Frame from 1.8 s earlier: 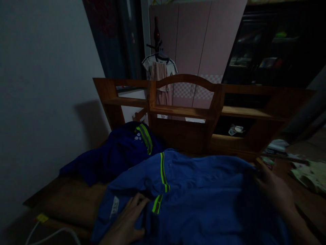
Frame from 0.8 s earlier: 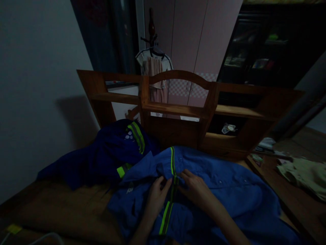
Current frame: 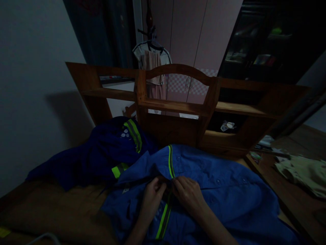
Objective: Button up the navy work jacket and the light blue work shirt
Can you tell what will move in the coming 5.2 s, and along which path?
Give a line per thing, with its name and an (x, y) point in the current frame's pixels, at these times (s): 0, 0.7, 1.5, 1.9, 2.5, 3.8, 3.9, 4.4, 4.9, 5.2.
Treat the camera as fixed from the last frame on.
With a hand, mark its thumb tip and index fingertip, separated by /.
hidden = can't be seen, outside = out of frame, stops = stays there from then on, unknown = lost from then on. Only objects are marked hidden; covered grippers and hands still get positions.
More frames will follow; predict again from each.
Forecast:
left hand: (167, 182)/(169, 178) (166, 180)/(169, 180) (169, 186)/(169, 180) (169, 191)/(169, 181) (170, 191)/(169, 183) (169, 191)/(170, 182) (170, 191)/(170, 181) (168, 192)/(169, 182) (171, 191)/(172, 186) (171, 192)/(172, 186)
right hand: (176, 184)/(173, 186) (178, 185)/(175, 185) (176, 187)/(176, 191) (175, 190)/(173, 191) (176, 189)/(174, 190) (176, 192)/(172, 189) (176, 191)/(172, 189) (176, 191)/(172, 192) (177, 189)/(174, 190) (176, 193)/(175, 191)

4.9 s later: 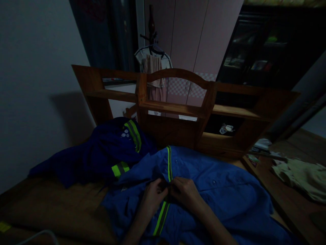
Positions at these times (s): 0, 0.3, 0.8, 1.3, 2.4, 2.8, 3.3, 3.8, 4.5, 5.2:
right hand: (174, 188)/(171, 188) (173, 191)/(172, 189) (173, 190)/(172, 189) (174, 187)/(173, 187) (174, 187)/(173, 187) (174, 188)/(173, 187) (174, 186)/(172, 187) (174, 183)/(173, 184) (174, 186)/(173, 186) (175, 178)/(175, 178)

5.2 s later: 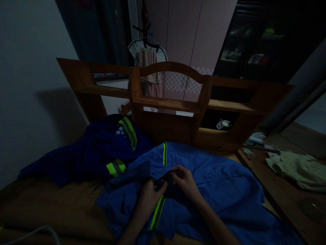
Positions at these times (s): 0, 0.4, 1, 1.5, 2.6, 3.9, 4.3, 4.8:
light blue work shirt: (188, 193) (188, 194) (182, 195) (174, 197) (173, 194) (172, 195) (172, 195) (170, 198)
left hand: (166, 182)/(165, 178) (167, 181)/(168, 178) (151, 175)/(152, 180) (138, 181)/(137, 181) (159, 191)/(170, 187) (162, 191)/(171, 185) (161, 191)/(170, 187) (162, 188)/(166, 188)
right hand: (171, 173)/(171, 173) (172, 178)/(163, 176) (184, 188)/(181, 174) (172, 191)/(166, 184) (178, 191)/(169, 185) (177, 190)/(171, 187) (177, 189)/(172, 188) (191, 183)/(186, 174)

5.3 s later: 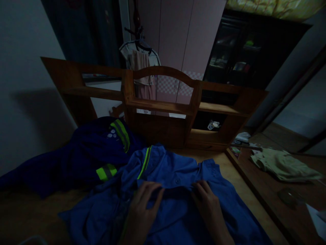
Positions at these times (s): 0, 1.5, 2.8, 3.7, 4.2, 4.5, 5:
left hand: (161, 191)/(161, 183) (174, 201)/(181, 202) (175, 206)/(184, 197) (176, 206)/(184, 199) (176, 205)/(184, 198) (176, 204)/(184, 197) (177, 200)/(184, 196)

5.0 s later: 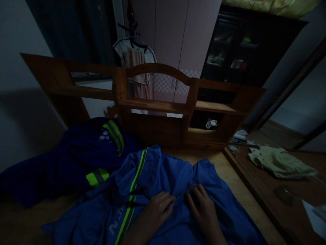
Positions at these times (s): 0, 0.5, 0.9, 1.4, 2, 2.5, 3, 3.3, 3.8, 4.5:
left hand: (172, 205)/(180, 201) (173, 201)/(175, 207) (159, 188)/(160, 188) (171, 196)/(171, 181) (174, 198)/(182, 195) (178, 199)/(182, 199) (174, 194)/(178, 192) (173, 194)/(177, 191) (175, 197)/(180, 193) (177, 199)/(184, 197)
right hand: (189, 195)/(187, 191) (190, 196)/(187, 191) (190, 201)/(189, 183) (195, 198)/(191, 190) (192, 201)/(189, 193) (189, 203)/(185, 194) (188, 204)/(183, 196) (187, 205)/(182, 197) (188, 205)/(183, 198) (191, 205)/(186, 196)

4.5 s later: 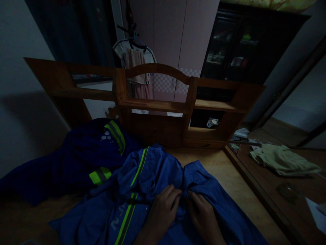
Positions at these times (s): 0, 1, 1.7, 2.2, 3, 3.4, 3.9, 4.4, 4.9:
left hand: (177, 196)/(184, 194) (177, 197)/(183, 195) (180, 197)/(183, 198) (182, 198)/(181, 199) (181, 198)/(181, 199) (181, 198)/(180, 200) (181, 197)/(181, 199) stops

